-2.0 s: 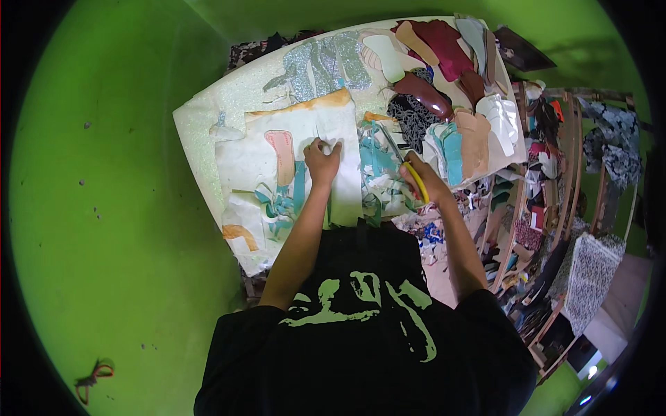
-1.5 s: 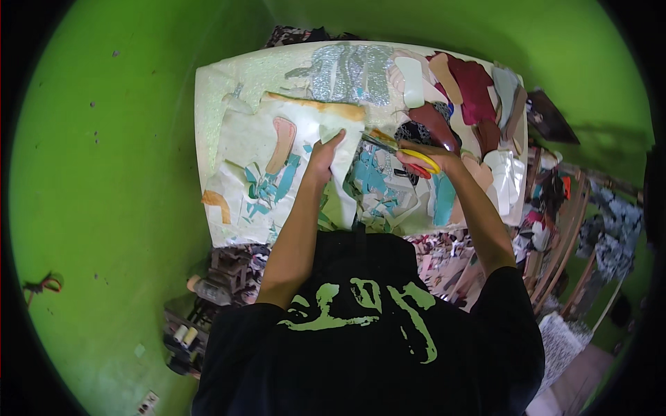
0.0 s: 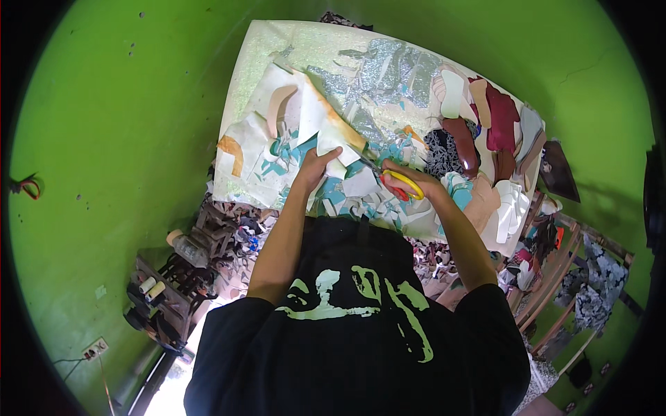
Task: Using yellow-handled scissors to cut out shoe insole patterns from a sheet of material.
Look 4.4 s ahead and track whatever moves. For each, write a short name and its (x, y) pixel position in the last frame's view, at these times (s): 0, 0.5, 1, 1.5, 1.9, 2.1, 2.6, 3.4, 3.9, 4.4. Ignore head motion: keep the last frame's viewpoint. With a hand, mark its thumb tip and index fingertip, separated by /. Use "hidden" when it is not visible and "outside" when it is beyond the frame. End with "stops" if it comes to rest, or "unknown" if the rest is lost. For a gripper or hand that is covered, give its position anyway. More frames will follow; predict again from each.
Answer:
yellow and red handled scissors: (382, 173) (373, 168) (371, 161) (365, 156) (360, 152) (360, 154) (358, 151) (372, 144) (387, 144) (384, 146)
large white sheet with orange edge: (310, 112) (313, 111) (316, 109) (315, 108) (315, 108) (315, 107) (315, 108) (289, 99) stops
white strip of material: hidden hidden hidden hidden hidden hidden hidden (342, 165) (337, 151) (312, 128)
left hand: (340, 150)/(340, 147) (341, 151)/(340, 147) (344, 148)/(345, 145) (345, 149)/(346, 145) (348, 155)/(349, 148) (346, 155)/(347, 146) (346, 159)/(345, 147) (351, 172)/(349, 163) (317, 133)/(337, 136) (270, 74)/(296, 76)
right hand: (384, 177)/(389, 182) (371, 175)/(380, 176) (367, 168)/(377, 169) (363, 160)/(374, 166) (359, 157)/(367, 162) (360, 160)/(365, 162) (358, 153)/(366, 158) (368, 148)/(378, 155) (374, 171)/(378, 143) (334, 182)/(335, 176)

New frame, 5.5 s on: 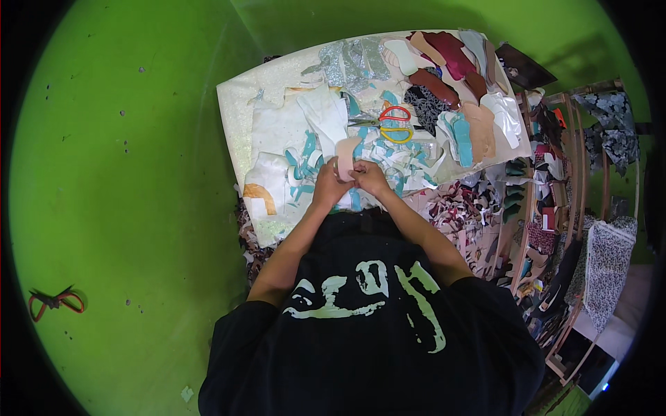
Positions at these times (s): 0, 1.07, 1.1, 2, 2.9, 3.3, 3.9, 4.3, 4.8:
yellow and red handled scissors: (379, 124) (379, 124) (379, 124) (379, 124) (379, 124) (379, 124) (380, 126) (386, 157) (368, 189)
white strip of material: (329, 127) (325, 126) (325, 125) (326, 128) (328, 130) (327, 145) (326, 152) (319, 147) (327, 142)
pink insole template: (346, 157) (336, 157) (336, 157) (332, 157) (335, 159) (332, 177) (324, 172) (302, 167) (293, 176)
left hand: (353, 180)/(337, 157) (333, 176)/(327, 172) (333, 175)/(327, 171) (333, 167)/(332, 170) (337, 173)/(332, 163) (330, 163)/(333, 164) (327, 163)/(322, 152) (311, 146)/(304, 125) (309, 153)/(300, 113)
right hand: (349, 171)/(349, 170) (345, 168)/(349, 167) (345, 168)/(349, 168) (348, 170)/(351, 160) (348, 166)/(359, 161) (343, 180)/(347, 177) (400, 140)/(393, 120) (402, 188)/(387, 159) (379, 224)/(373, 194)

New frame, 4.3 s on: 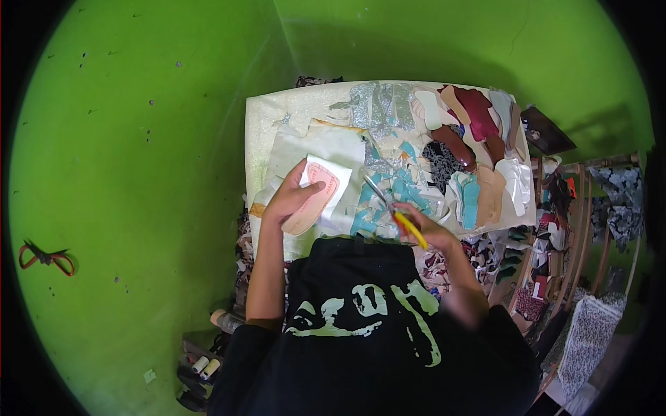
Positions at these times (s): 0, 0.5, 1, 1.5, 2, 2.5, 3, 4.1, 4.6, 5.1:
yellow and red handled scissors: (393, 211) (366, 247) (374, 249) (381, 255) (384, 253) (382, 250) (383, 253) (417, 214) (394, 208) (393, 200)
white strip of material: (333, 187) (341, 188) (348, 182) (352, 184) (345, 187) (343, 190) (325, 220) (374, 190) (341, 186) (351, 188)
pink insole template: (312, 201) (302, 211) (312, 217) (309, 228) (304, 232) (301, 227) (298, 229) (354, 213) (343, 190) (343, 175)
left hand: (326, 185)/(324, 162) (322, 195)/(321, 153) (334, 198)/(336, 150) (338, 210)/(339, 145) (344, 224)/(355, 153) (340, 229)/(364, 158) (332, 236)/(369, 169) (365, 180)/(323, 115) (332, 164)/(279, 134) (356, 204)/(356, 183)
right hand: (402, 241)/(395, 210) (369, 278)/(372, 247) (364, 281)/(379, 258) (370, 288)/(388, 256) (377, 280)/(392, 253) (372, 275)/(388, 250) (372, 278)/(386, 251) (367, 245)/(403, 188) (357, 230)/(372, 198) (364, 215)/(376, 190)

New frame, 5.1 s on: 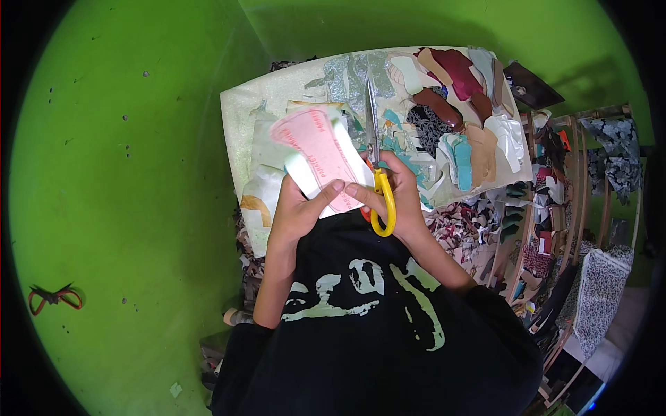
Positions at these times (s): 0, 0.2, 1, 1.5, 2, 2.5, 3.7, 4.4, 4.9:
yellow and red handled scissors: (377, 172) (376, 181) (366, 204) (373, 207) (378, 213) (388, 228) (342, 248) (359, 241) (402, 214)
white strip of material: (331, 166) (310, 152) (293, 154) (297, 152) (305, 154) (311, 180) (292, 222) (312, 226) (342, 216)
pink insole template: (321, 154) (289, 155) (285, 164) (288, 162) (291, 158) (318, 169) (303, 213) (325, 223) (361, 212)
left hand: (340, 182)/(336, 161) (319, 170)/(308, 149) (315, 166)/(304, 156) (320, 165)/(309, 156) (325, 169)/(308, 155) (343, 191)/(319, 159) (315, 243)/(315, 205) (326, 260)/(340, 224) (370, 233)/(366, 201)
right hand: (350, 192)/(359, 164) (362, 208)/(365, 174) (364, 225)/(373, 211) (365, 234)/(378, 212) (370, 242)/(383, 215) (378, 258)/(392, 227) (321, 274)/(352, 242) (335, 264)/(368, 237) (377, 238)/(393, 215)

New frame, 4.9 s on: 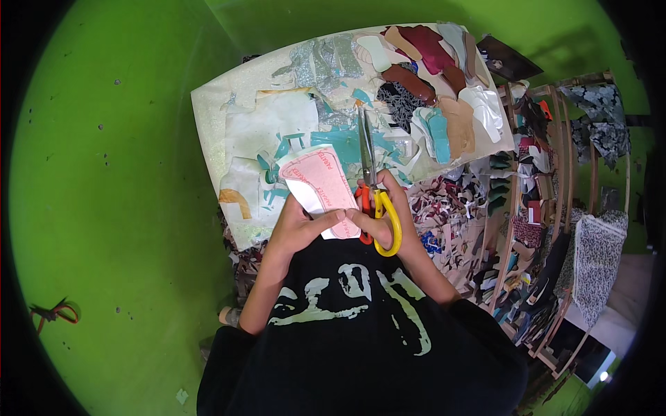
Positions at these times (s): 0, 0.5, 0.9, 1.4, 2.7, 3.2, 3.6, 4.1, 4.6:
yellow and red handled scissors: (373, 188) (412, 181) (417, 178) (440, 164) (447, 172) (445, 161) (425, 149) (447, 131) (456, 107)
white strip of material: (311, 196) (359, 179) (382, 176) (386, 183) (387, 195) (385, 188) (388, 163) (392, 154) (418, 145)
pink insole template: (330, 189) (368, 183) (386, 181) (389, 189) (388, 201) (387, 193) (395, 154) (392, 140) (398, 136)
left hand: (341, 210)/(335, 178) (360, 154)/(355, 145) (388, 152)/(382, 144) (408, 163)/(399, 151) (414, 182)/(410, 160) (411, 170)/(405, 154) (396, 128)/(391, 122) (362, 126)/(351, 115) (420, 171)/(415, 152)
right hand: (349, 215)/(364, 190) (392, 214)/(405, 182) (405, 222)/(420, 168) (441, 218)/(443, 151) (453, 228)/(453, 155) (447, 214)/(449, 151) (408, 184)/(412, 150) (424, 147)/(437, 127) (439, 122)/(447, 102)

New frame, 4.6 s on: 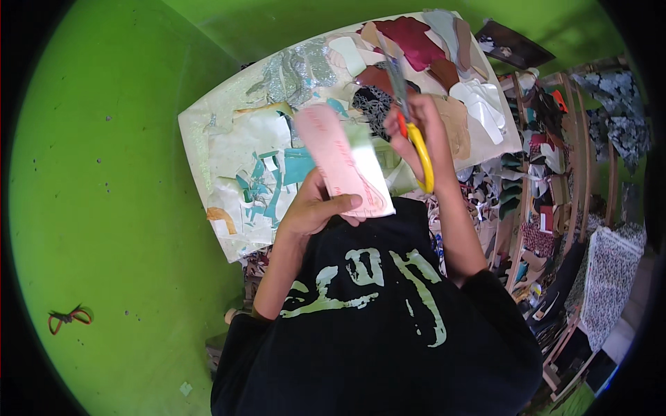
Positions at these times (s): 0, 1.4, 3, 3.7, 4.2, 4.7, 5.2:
yellow and red handled scissors: (407, 120) (389, 196) (384, 197) (387, 207) (384, 213) (375, 210) (367, 203)
white strip of material: (361, 171) (302, 137) (302, 129) (313, 133) (319, 138) (328, 143) (327, 142)
pink insole template: (336, 163) (292, 161) (286, 145) (294, 145) (300, 149) (312, 154) (314, 155)
left hand: (359, 203)/(360, 178) (342, 169)/(319, 149) (325, 168)/(285, 133) (323, 179)/(282, 121) (326, 187)/(295, 125) (332, 194)/(308, 134) (336, 187)/(310, 138)
right hand: (381, 144)/(398, 114) (373, 247)/(393, 189) (378, 235)/(394, 197) (385, 258)/(396, 203) (381, 261)/(394, 210) (367, 247)/(379, 198) (356, 233)/(373, 183)

